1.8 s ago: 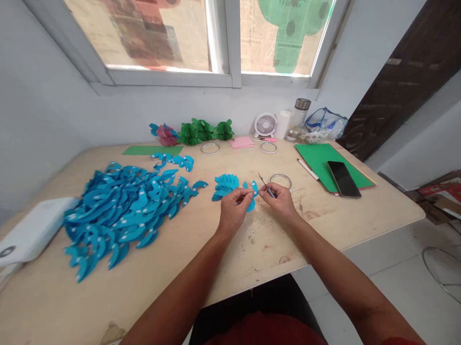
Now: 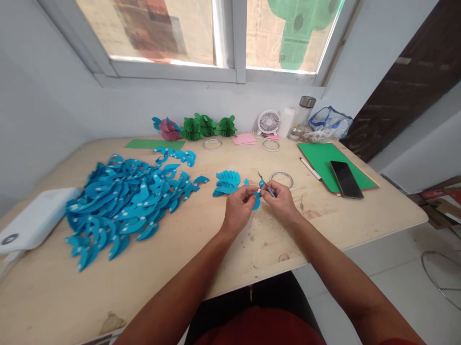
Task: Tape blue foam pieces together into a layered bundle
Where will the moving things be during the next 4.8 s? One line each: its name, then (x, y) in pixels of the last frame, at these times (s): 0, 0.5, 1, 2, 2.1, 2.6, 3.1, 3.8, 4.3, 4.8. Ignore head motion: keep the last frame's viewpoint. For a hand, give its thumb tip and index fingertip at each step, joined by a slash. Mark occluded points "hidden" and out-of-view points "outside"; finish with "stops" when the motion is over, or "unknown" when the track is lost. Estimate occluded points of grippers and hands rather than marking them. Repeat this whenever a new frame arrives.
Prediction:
left hand: (255, 197)/(260, 192) (251, 193)/(245, 180) (252, 193)/(247, 179) (252, 193)/(247, 179) (252, 193)/(247, 179) (252, 193)/(247, 179) (253, 195)/(248, 177) (253, 195)/(247, 177) (253, 194)/(247, 176) (256, 195)/(257, 185)

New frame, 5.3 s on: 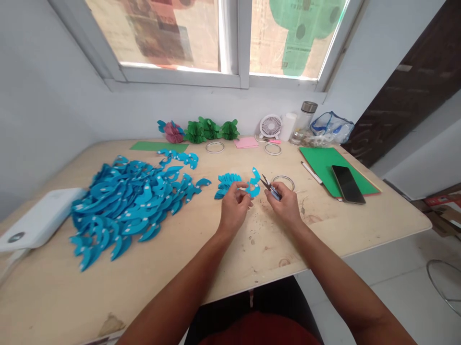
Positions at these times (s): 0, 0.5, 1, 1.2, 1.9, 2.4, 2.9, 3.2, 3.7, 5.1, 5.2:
small blue-handled snips: (272, 189) (264, 195) (261, 197) (261, 199) (260, 201) (258, 201) (259, 198) (265, 191) stops
curved blue foam piece with white tape tabs: (254, 185) (247, 179) (248, 178) (251, 177) (253, 183) (252, 183) (248, 183) (257, 190) stops
left hand: (250, 196)/(250, 188) (248, 190)/(250, 186) (250, 190)/(251, 186) (254, 195)/(253, 188) (252, 196)/(254, 193) (250, 192)/(251, 193) (246, 186)/(247, 189) (255, 193)/(255, 195) (259, 195)/(260, 196) (252, 198)/(255, 199) (252, 198)/(255, 200)
right hand: (266, 193)/(267, 190) (266, 198)/(265, 199) (264, 198)/(265, 200) (263, 200)/(265, 202) (262, 201)/(264, 204) (262, 203)/(263, 205) (263, 203)/(261, 203) (261, 198)/(259, 195) (260, 199)/(260, 200) stops

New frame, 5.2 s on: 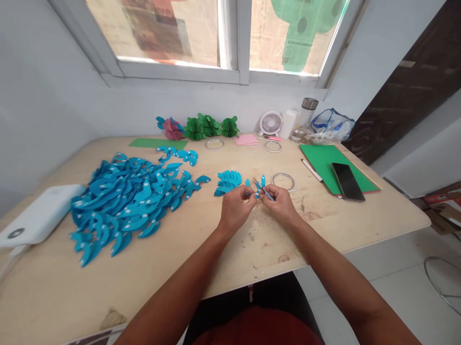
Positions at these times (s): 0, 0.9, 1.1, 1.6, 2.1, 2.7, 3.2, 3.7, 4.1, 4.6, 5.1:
small blue-handled snips: (264, 190) (274, 187) (266, 190) (265, 190) (264, 191) (258, 196) stops
curved blue foam piece with white tape tabs: (260, 188) (257, 183) (259, 187) (261, 191) (261, 194) (266, 189) (267, 186) (268, 186) stops
left hand: (252, 195)/(255, 196) (251, 190)/(250, 185) (252, 193)/(250, 186) (257, 197)/(255, 189) (257, 197)/(255, 188) (256, 199)/(256, 185) stops
right hand: (260, 197)/(260, 198) (265, 189)/(264, 189) (261, 194)/(259, 192) (262, 195)/(260, 194) (263, 196)/(262, 194) (262, 196)/(260, 196) (260, 197)/(257, 198) stops

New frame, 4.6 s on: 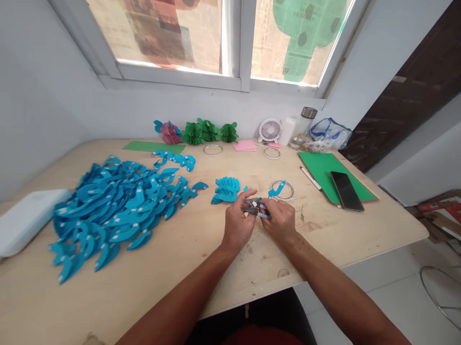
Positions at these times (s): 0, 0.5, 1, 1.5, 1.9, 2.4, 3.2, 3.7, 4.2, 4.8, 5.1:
small blue-handled snips: (257, 209) (257, 209) (257, 210) (277, 198) (273, 196) (272, 197) (274, 195) (273, 197) (264, 205) (278, 189) (276, 190)
curved blue foam piece with white tape tabs: (272, 195) (272, 195) (269, 195) (263, 194) (264, 196) (263, 195) (263, 194) (262, 195) (251, 202) (260, 213) (259, 215)
left hand: (252, 210)/(257, 192) (252, 210)/(257, 192) (255, 210)/(254, 192) (254, 197)/(249, 187) (256, 197)/(251, 189) (254, 198)/(247, 186) (253, 197)/(242, 181) (258, 206)/(251, 181) (255, 199)/(242, 179) (266, 210)/(263, 195) (266, 212)/(265, 198)
right hand: (260, 207)/(258, 207) (260, 209)/(258, 207) (260, 212)/(256, 206) (271, 200)/(273, 203) (267, 199)/(268, 205) (265, 199)/(268, 207) (264, 199)/(267, 204) (261, 200)/(268, 207) (254, 210)/(263, 216) (269, 193)/(268, 192) (267, 196)/(268, 197)

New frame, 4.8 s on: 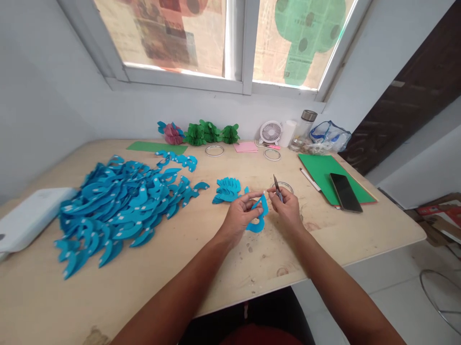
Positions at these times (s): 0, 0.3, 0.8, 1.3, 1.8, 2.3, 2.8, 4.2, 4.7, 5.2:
small blue-handled snips: (278, 190) (277, 190) (275, 192) (273, 193) (271, 195) (271, 196) (270, 196) (267, 199) (268, 199) (270, 195)
left hand: (266, 209)/(264, 195) (266, 211)/(265, 198) (264, 209)/(262, 195) (260, 203)/(259, 202) (256, 203)/(257, 202) (257, 203)/(257, 202) (258, 204)/(258, 203) stops
right hand: (270, 193)/(268, 193) (268, 196)/(268, 198) (267, 197)/(269, 200) (263, 199)/(266, 202) (262, 201)/(263, 204) stops

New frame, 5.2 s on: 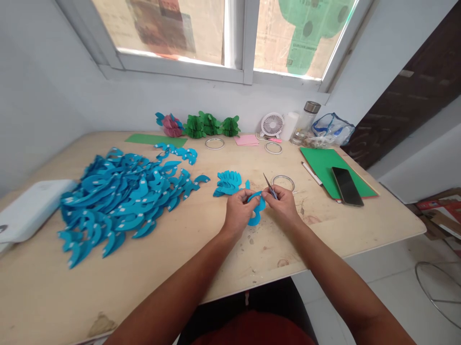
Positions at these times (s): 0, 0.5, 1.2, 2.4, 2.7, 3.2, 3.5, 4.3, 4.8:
small blue-handled snips: (271, 189) (272, 187) (264, 193) (264, 195) (268, 198) (265, 202) (260, 199) stops
curved blue foam piece with white tape tabs: (257, 206) (259, 204) (244, 201) (238, 202) (240, 202) (239, 202) (236, 198) (245, 196) (247, 198)
left hand: (261, 197)/(260, 198) (267, 201)/(263, 200) (254, 189)/(250, 186) (257, 193)/(255, 192) (259, 192)/(257, 190) (256, 191)/(254, 192) (253, 186)/(249, 189) (257, 196)/(260, 188) (258, 198)/(262, 193)
right hand: (262, 193)/(264, 198) (264, 192)/(265, 198) (265, 199)/(262, 193) (261, 204)/(257, 214) (266, 199)/(261, 215) (264, 200)/(256, 216) (257, 205)/(250, 207) (263, 190)/(258, 206) (262, 190)/(258, 206)

